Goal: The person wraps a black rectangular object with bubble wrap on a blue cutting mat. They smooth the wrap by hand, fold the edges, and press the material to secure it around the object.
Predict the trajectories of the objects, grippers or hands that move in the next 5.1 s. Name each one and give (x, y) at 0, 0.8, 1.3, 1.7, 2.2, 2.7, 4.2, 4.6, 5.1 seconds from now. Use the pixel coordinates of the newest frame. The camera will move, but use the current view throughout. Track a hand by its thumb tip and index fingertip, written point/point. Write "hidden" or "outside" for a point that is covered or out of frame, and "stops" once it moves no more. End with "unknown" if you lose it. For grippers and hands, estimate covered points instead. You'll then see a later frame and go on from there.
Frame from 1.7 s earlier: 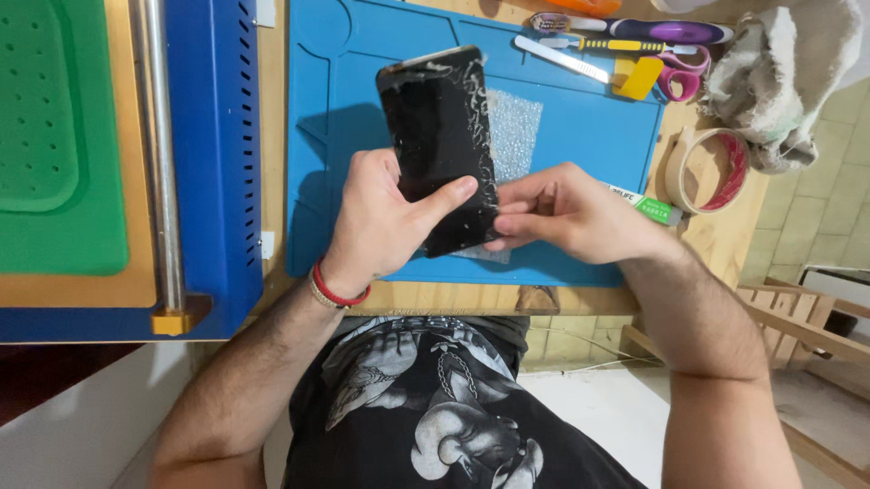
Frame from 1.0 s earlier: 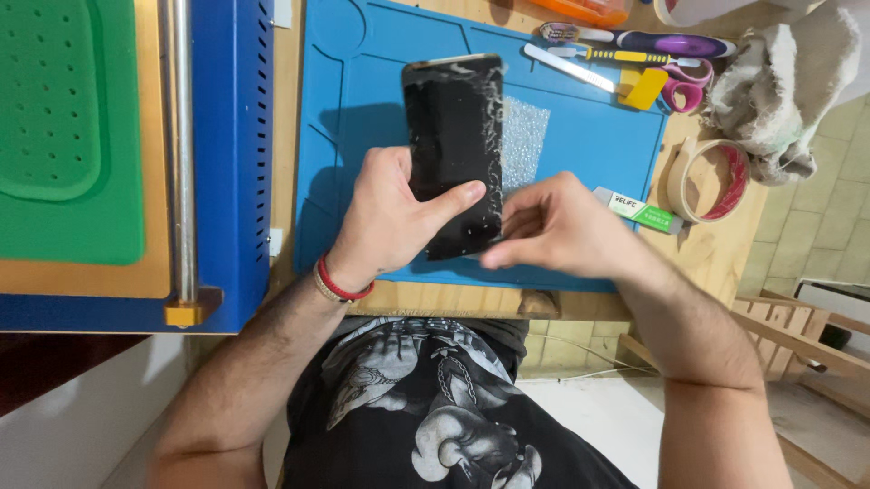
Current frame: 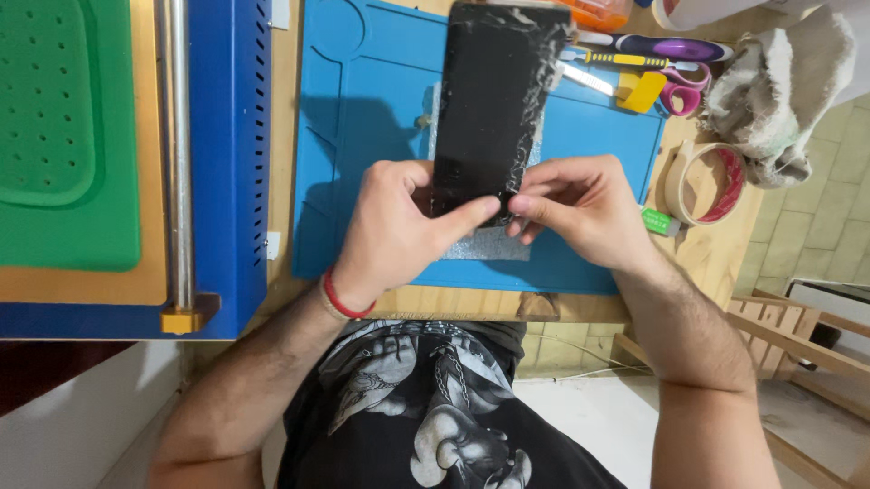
black phone screen: (489, 120) (467, 122) (475, 128) (449, 123) (478, 139) (451, 120) (544, 110) (548, 138) (535, 141)
left hand: (486, 204)/(462, 214) (469, 209)/(459, 214) (474, 211)/(466, 210) (459, 207)/(448, 201) (471, 217)/(463, 209) (468, 201)/(457, 195) (486, 224)/(463, 170) (507, 214)/(494, 204) (485, 207)/(482, 210)
right hand: (512, 206)/(513, 196) (488, 238)/(502, 212) (501, 243)/(508, 206) (528, 221)/(507, 201) (498, 243)/(499, 238) (512, 223)/(501, 218) (548, 177)/(550, 181) (506, 217)/(521, 198) (501, 214)/(514, 201)

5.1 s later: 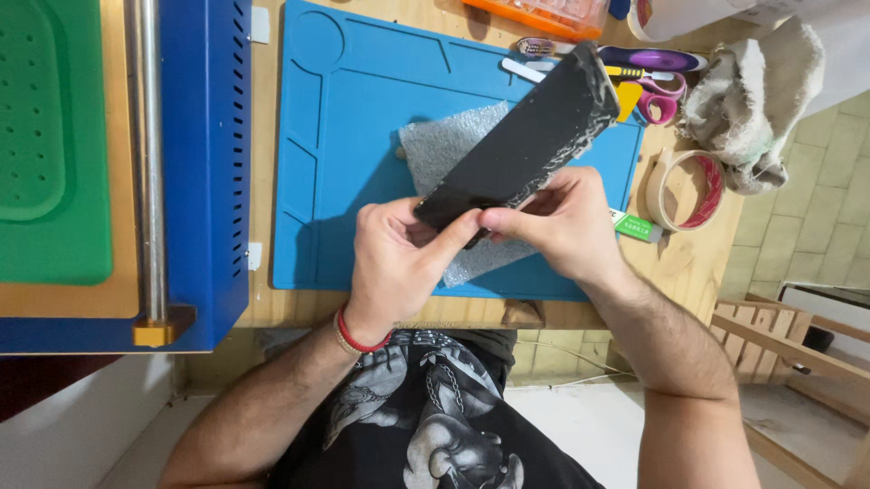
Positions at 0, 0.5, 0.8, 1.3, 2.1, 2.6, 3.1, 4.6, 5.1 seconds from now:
black phone screen: (517, 149) (506, 150) (520, 145) (522, 142) (517, 141) (519, 129) (535, 144) (554, 145) (548, 135)
left hand: (467, 215)/(465, 218) (465, 208)/(461, 211) (459, 211)/(460, 218) (463, 210)/(461, 216) (469, 207)/(464, 215) (477, 208)/(472, 218) (493, 216)/(485, 201) (486, 218)/(451, 193) (417, 213)/(437, 225)
right hand: (485, 222)/(498, 209) (492, 208)/(494, 212) (498, 221)/(507, 206) (502, 219)/(506, 208) (495, 226)/(503, 206) (494, 225)/(502, 190) (500, 202)/(514, 183) (498, 210)/(516, 186) (508, 204)/(523, 177)

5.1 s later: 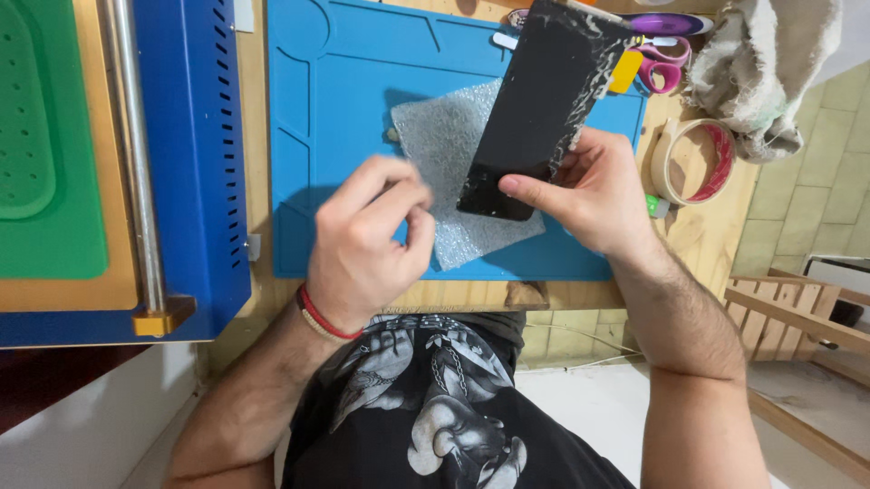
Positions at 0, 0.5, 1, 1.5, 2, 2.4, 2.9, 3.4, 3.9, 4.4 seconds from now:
black phone screen: (541, 111) (544, 115) (535, 124) (505, 139) (473, 139) stops
bubble wrap sheet: (462, 171) (462, 171) (462, 171) (462, 171) (462, 171) (444, 174) stops
left hand: (408, 198)/(429, 209) (480, 197)/(459, 189) (475, 198)/(456, 209) (456, 190)/(448, 179) (472, 253)/(457, 156) (479, 259)/(499, 158) (471, 256)/(497, 160) (471, 271)/(496, 160) (472, 274)/(497, 160) (463, 269)/(496, 162)
right hand: (504, 185)/(518, 156) (503, 189)/(519, 160) (493, 197)/(505, 169) (494, 203)/(505, 174) (482, 184)/(510, 149) (464, 302)/(470, 228) (452, 325)/(462, 232) (454, 311)/(466, 213) (459, 303)/(471, 204) (467, 330)/(467, 227)

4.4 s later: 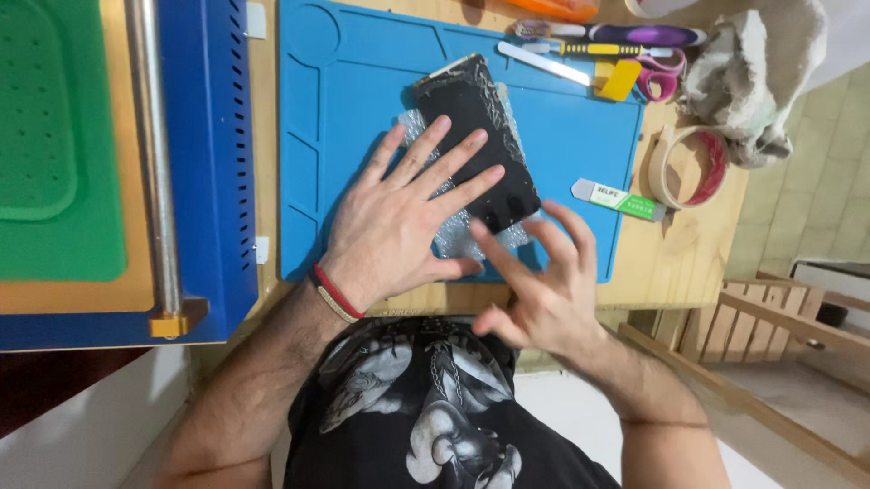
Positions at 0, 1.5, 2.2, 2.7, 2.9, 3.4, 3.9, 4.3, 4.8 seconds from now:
black phone screen: (476, 143) (475, 145) (479, 147) (479, 152) (476, 151) (476, 154) (474, 153) (486, 157) (487, 158)
left hand: (470, 271)/(504, 167) (477, 272)/(504, 167) (478, 276)/(515, 173) (475, 284)/(483, 138) (473, 295)/(485, 141) (417, 173)/(423, 121) (468, 207)/(423, 148) (531, 210)/(488, 138) (481, 150)/(469, 97)
right hand: (477, 330)/(476, 230) (465, 316)/(471, 221) (492, 240)/(483, 229) (496, 245)/(484, 245) (482, 241)/(478, 217) (501, 245)/(474, 233) (484, 243)/(489, 218) (531, 104)/(533, 110) (498, 92)/(509, 79)

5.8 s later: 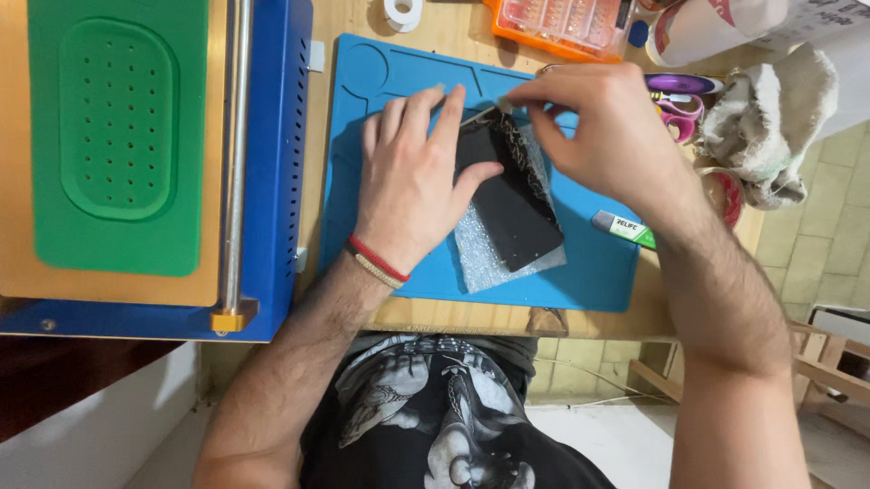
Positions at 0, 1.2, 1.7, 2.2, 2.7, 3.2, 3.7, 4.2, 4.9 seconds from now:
black phone screen: (506, 193) (498, 227) (534, 205) stops
bubble wrap sheet: (487, 217) (516, 202) (517, 217) stops
small clump of adhesive: (506, 103) hidden hidden hidden (512, 189) (505, 206) (507, 209) (505, 216) (505, 217)
left hand: (500, 167)/(460, 88) (479, 269)/(504, 145) (539, 304)/(468, 231) (520, 254)/(521, 135) (522, 253)/(517, 136) (520, 257)/(515, 134) (523, 247)/(518, 135) (521, 253)/(512, 131) (519, 250)/(511, 131)
right hand: (535, 103)/(505, 103) (552, 234)/(556, 229) (570, 211)/(559, 202) (524, 188)/(508, 173) (528, 263)/(526, 196) (514, 271)/(511, 173) (524, 312)/(509, 216) (512, 272)/(510, 170) (538, 304)/(511, 211)

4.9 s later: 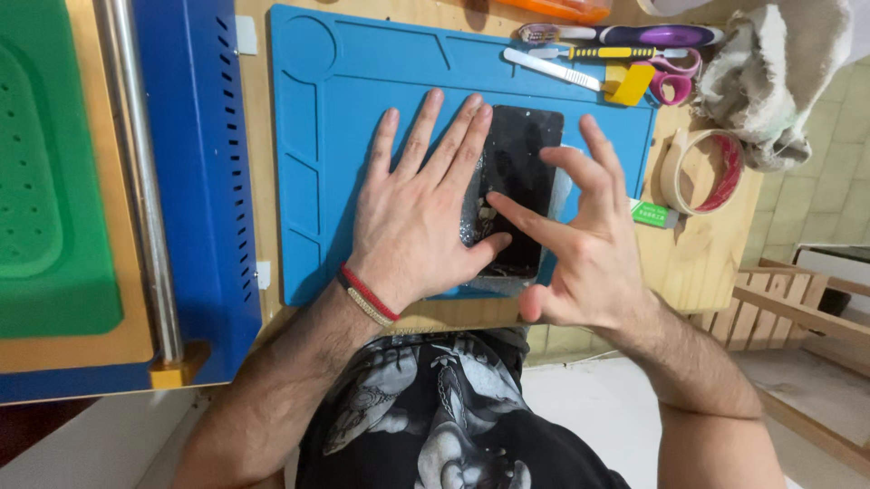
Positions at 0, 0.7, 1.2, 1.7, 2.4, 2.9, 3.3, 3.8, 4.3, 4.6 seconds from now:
left hand: (505, 239)/(486, 107) (503, 243)/(486, 104) (502, 241)/(485, 106) (507, 235)/(487, 106) (505, 234)/(490, 102) (504, 241)/(490, 103) (501, 240)/(487, 102) (508, 268)/(494, 116) (500, 288)/(492, 192) (507, 339)/(481, 225)
right hand: (527, 314)/(492, 201) (503, 289)/(485, 174) (501, 286)/(482, 165) (503, 342)/(489, 215) (510, 328)/(491, 201) (541, 307)/(496, 202) (516, 302)/(478, 192) (506, 173)/(517, 98) (504, 170)/(525, 95) (503, 170)/(526, 94)

